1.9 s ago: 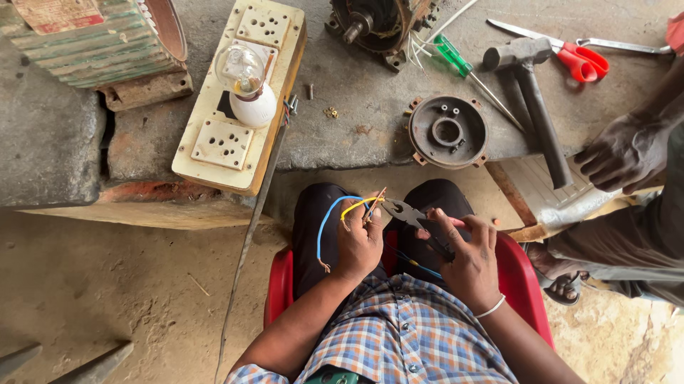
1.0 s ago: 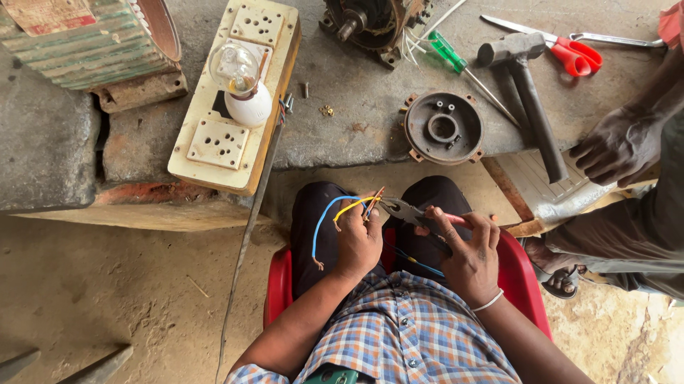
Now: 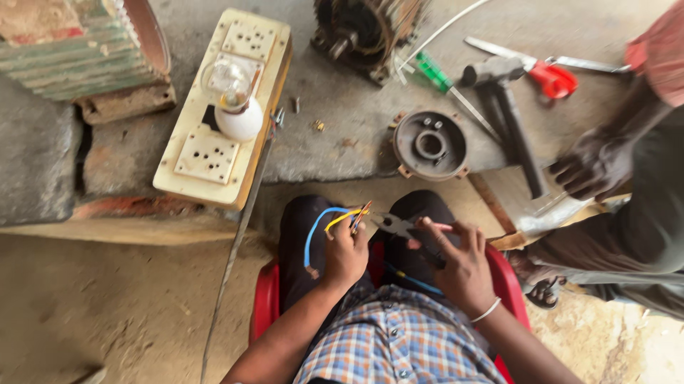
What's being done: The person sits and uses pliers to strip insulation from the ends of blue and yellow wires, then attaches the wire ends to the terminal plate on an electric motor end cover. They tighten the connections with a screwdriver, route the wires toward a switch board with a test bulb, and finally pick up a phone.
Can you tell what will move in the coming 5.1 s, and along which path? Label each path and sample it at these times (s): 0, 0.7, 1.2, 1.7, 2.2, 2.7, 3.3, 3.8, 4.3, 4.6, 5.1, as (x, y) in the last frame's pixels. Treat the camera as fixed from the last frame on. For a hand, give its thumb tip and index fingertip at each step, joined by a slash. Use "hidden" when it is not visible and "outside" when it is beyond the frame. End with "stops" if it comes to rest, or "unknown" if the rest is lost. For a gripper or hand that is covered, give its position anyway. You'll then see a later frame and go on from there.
red-handled pliers: (415, 231) (410, 238) (419, 234) (413, 235) (410, 245) (417, 233) (413, 235) (412, 256) (412, 234) (412, 234) (415, 254)
right hand: (426, 258)/(425, 218) (424, 263)/(422, 227) (430, 262)/(429, 223) (430, 259)/(424, 223) (420, 273)/(409, 258) (430, 260)/(430, 220) (434, 262)/(420, 224) (421, 276)/(409, 272) (437, 263)/(425, 224) (435, 261)/(421, 225) (423, 278)/(412, 263)

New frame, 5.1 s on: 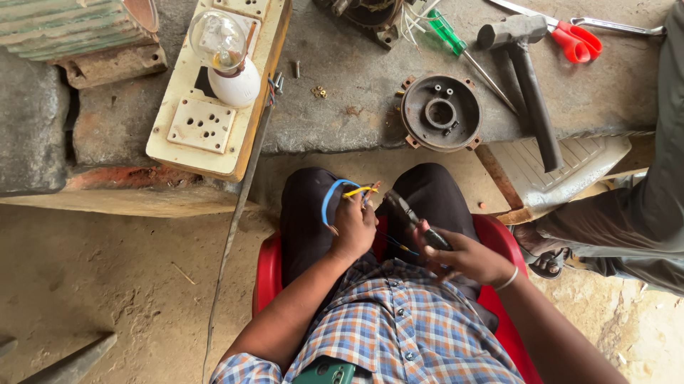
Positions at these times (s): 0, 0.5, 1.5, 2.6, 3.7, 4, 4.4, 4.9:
red-handled pliers: (418, 227) (417, 207) (419, 216) (420, 227) (413, 222) (418, 228) (419, 212) (417, 211)
right hand: (425, 251)/(415, 237) (443, 238)/(429, 197) (431, 244)/(430, 203) (432, 243)/(417, 239) (424, 250)/(415, 229) (431, 249)/(421, 240) (425, 237)/(428, 196) (426, 236)/(427, 198)

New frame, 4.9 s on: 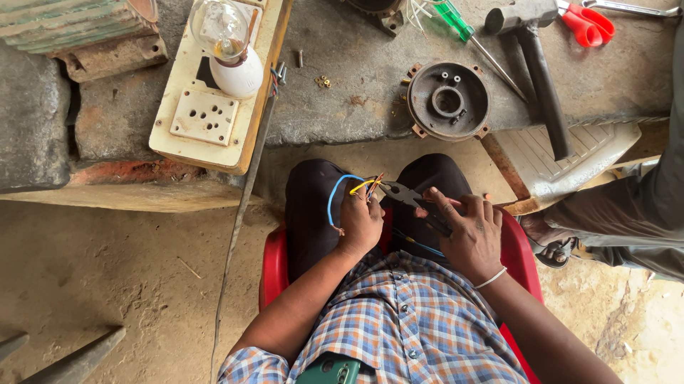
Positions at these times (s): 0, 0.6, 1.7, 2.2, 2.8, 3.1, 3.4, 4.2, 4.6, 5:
red-handled pliers: (422, 203) (423, 201) (423, 200) (424, 219) (425, 199) (422, 199) (421, 200) (423, 212) (421, 204) (419, 205)
right hand: (431, 227)/(432, 189) (431, 227)/(431, 187) (434, 228)/(432, 185) (445, 228)/(418, 230) (434, 224)/(437, 184) (437, 227)/(432, 186) (439, 227)/(432, 186) (431, 241)/(431, 238) (428, 231)/(429, 190) (425, 231)/(427, 191)

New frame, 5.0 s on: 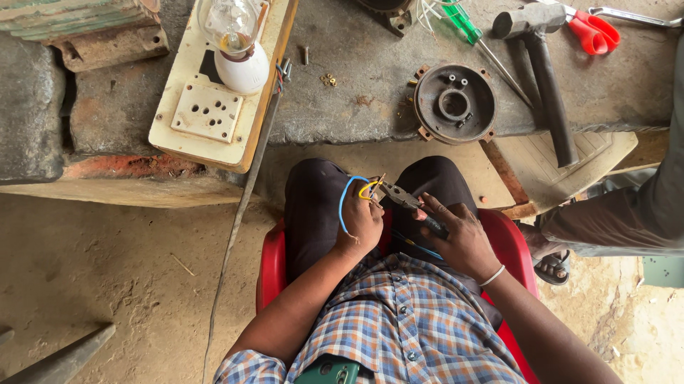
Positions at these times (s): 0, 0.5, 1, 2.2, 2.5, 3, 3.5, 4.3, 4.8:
red-handled pliers: (418, 207) (417, 216) (422, 213) (398, 206) (398, 207) (398, 207) (398, 209) (398, 205) (466, 256)
terminal plate with blue and yellow wires: (374, 188) (380, 190) (371, 186) (365, 184) (365, 185) (366, 187) (360, 184) (363, 185) (370, 185)
left hand: (373, 200)/(374, 189) (374, 204)/(383, 182) (375, 196)/(378, 186) (374, 195)/(369, 178) (376, 196)/(373, 179) (380, 198)/(378, 186) (372, 195)/(367, 177) (376, 198)/(369, 181) (380, 205)/(378, 171)
right hand: (423, 233)/(426, 193) (427, 243)/(424, 207) (427, 240)/(429, 229) (393, 225)/(408, 185) (392, 226)/(407, 187) (392, 227)/(407, 191) (393, 235)/(407, 191) (394, 228)/(406, 188) (458, 280)/(466, 241)

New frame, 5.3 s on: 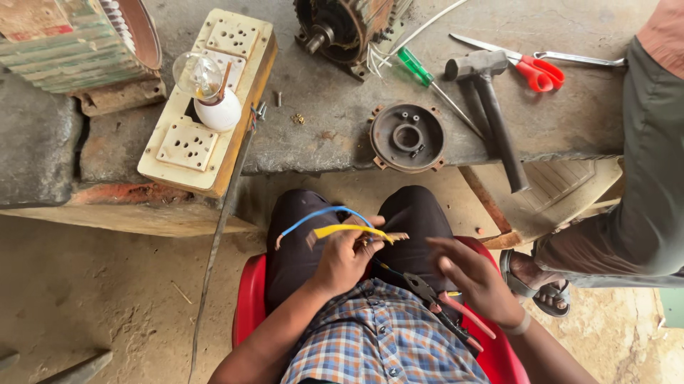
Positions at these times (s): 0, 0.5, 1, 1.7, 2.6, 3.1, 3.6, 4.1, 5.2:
terminal plate with blue and yellow wires: (383, 237) (390, 220) (404, 229) (337, 236) (363, 230) (401, 127) (411, 135) (416, 145) (428, 137)
left hand: (379, 242)/(380, 223) (349, 208)/(349, 198) (403, 267)/(381, 216) (352, 242)/(335, 211) (349, 232)/(347, 206) (389, 136)/(394, 107) (396, 138)/(395, 130) (394, 150)/(406, 144) (417, 143)/(425, 139)
right hand: (440, 263)/(428, 242) (419, 229)/(415, 217) (391, 247)/(390, 233) (432, 151)/(427, 145) (454, 164)/(450, 160) (417, 239)/(409, 239) (468, 223)/(461, 217) (470, 162)/(462, 155) (432, 141)/(426, 134)

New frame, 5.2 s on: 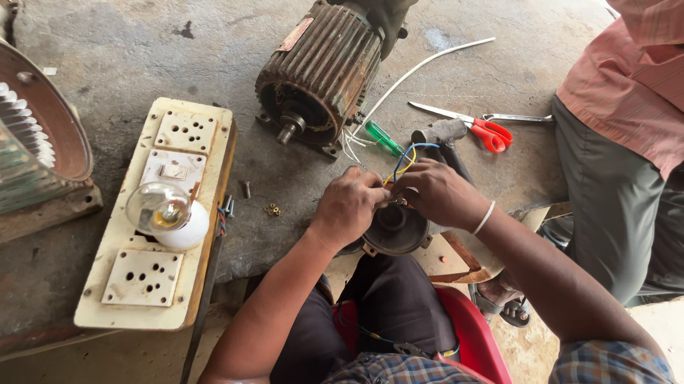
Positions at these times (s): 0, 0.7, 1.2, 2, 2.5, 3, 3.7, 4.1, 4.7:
left hand: (386, 202)/(392, 197) (385, 191)/(383, 184) (375, 195)/(378, 187) (377, 195)/(380, 191) (376, 195)/(380, 190) (376, 193)/(378, 188) (379, 193)/(380, 187) (379, 190)/(388, 182) (380, 194)/(380, 188)
right hand: (400, 198)/(394, 192) (391, 187)/(404, 184) (386, 185)/(402, 183) (398, 174)/(392, 164) (387, 189)/(380, 182) (389, 187)/(382, 180) (392, 189)/(386, 185) (388, 189)/(389, 181) (385, 184)/(397, 180)

